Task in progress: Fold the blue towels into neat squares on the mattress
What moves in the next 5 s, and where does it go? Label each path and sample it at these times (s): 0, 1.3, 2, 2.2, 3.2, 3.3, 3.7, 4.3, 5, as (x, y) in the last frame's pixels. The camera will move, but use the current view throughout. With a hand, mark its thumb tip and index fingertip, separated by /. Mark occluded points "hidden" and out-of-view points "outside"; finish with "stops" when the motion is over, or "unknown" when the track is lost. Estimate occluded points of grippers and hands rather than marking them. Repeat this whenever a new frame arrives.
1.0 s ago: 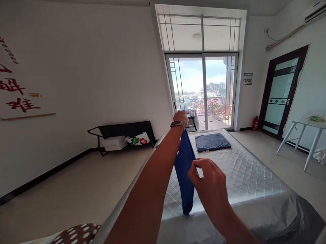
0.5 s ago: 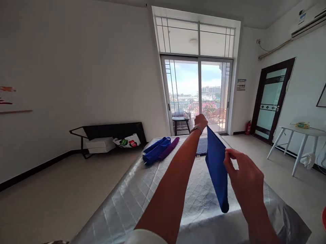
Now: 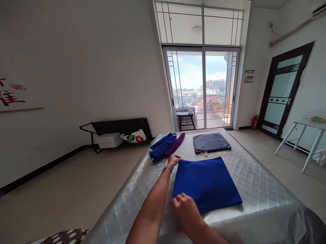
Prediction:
blue folded towel: (205, 182) (189, 186) stops
right hand: (176, 201)/(173, 207) (204, 165)/(206, 159) (204, 164)/(206, 158) (204, 165)/(206, 158) (204, 164)/(207, 158) (205, 164)/(207, 158) (207, 171)/(209, 164) (207, 171)/(208, 164) (209, 184)/(211, 174)

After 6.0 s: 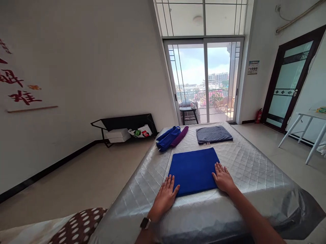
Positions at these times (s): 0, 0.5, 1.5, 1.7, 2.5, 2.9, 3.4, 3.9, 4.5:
left hand: (179, 185)/(176, 176) (169, 191)/(173, 182) (213, 175)/(212, 166) (205, 176)/(202, 168) (176, 187)/(169, 179) (176, 187)/(171, 180) (195, 171)/(192, 165) (201, 162)/(198, 156) (178, 162)/(172, 158)
right hand: (212, 172)/(214, 163) (215, 179)/(215, 169) (213, 180)/(215, 169) (212, 179)/(215, 169) (213, 177)/(216, 167) (207, 160)/(211, 154) stops

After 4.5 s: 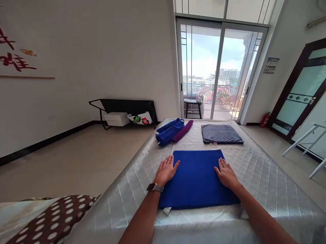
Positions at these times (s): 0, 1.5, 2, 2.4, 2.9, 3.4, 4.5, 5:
left hand: (178, 162)/(172, 156) (217, 156)/(218, 153) (191, 158)/(192, 152) (182, 157)/(179, 151) (185, 156)/(181, 150) (183, 156)/(180, 151) (196, 170)/(195, 161) (174, 172)/(171, 164)
right hand: (215, 167)/(218, 159) (212, 159)/(213, 151) (211, 157)/(214, 151) (212, 157)/(215, 150) (214, 158)/(217, 152) (215, 166)/(218, 159) stops

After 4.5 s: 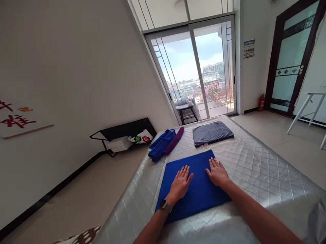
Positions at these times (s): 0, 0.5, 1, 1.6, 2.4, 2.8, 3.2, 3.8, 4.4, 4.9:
left hand: (191, 175)/(190, 167) (171, 183)/(168, 176) (169, 183)/(167, 176) (220, 179)/(222, 171) (170, 206)/(163, 193) (170, 205)/(164, 194) (169, 201)/(163, 193) (170, 202)/(164, 193) (185, 191)/(180, 181) (208, 167)/(206, 160)
right hand: (206, 168)/(209, 159) (207, 167)/(210, 158) (213, 185)/(216, 172) (214, 189)/(212, 174) (212, 186)/(215, 172) (213, 186)/(216, 173) (214, 185)/(214, 172) (205, 163)/(208, 154) (205, 164)/(208, 156) (207, 165)/(207, 156)

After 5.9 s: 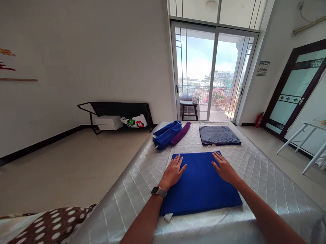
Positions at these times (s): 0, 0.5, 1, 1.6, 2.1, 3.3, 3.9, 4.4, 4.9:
left hand: (185, 164)/(182, 156) (181, 166)/(177, 159) (204, 164)/(201, 156) (189, 159)/(187, 153) (181, 158)/(176, 153) (207, 159)/(205, 154) (184, 170)/(180, 162) (179, 171)/(173, 164) (177, 174)/(171, 165)
right hand: (211, 160)/(211, 152) (212, 156)/(213, 151) (212, 157)/(214, 151) (212, 157)/(213, 151) (213, 157)/(214, 151) (217, 172)/(218, 163) (217, 172)/(218, 163) (219, 176)/(220, 167) (219, 185)/(221, 173)

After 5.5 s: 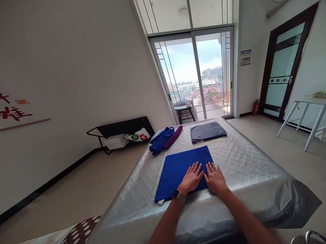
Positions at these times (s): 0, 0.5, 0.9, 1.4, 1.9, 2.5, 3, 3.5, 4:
left hand: (201, 174)/(201, 165) (172, 189)/(168, 180) (170, 190)/(165, 181) (169, 190)/(164, 182) (195, 172)/(192, 163) (178, 163)/(175, 159) (175, 163)/(171, 160) (174, 165)/(170, 161) (200, 155)/(198, 151)
right hand: (204, 174)/(206, 164) (204, 174)/(206, 164) (204, 174)/(207, 164) (200, 157)/(203, 150) (201, 158)/(205, 151) (202, 158)/(205, 152) (200, 152)/(203, 146) stops

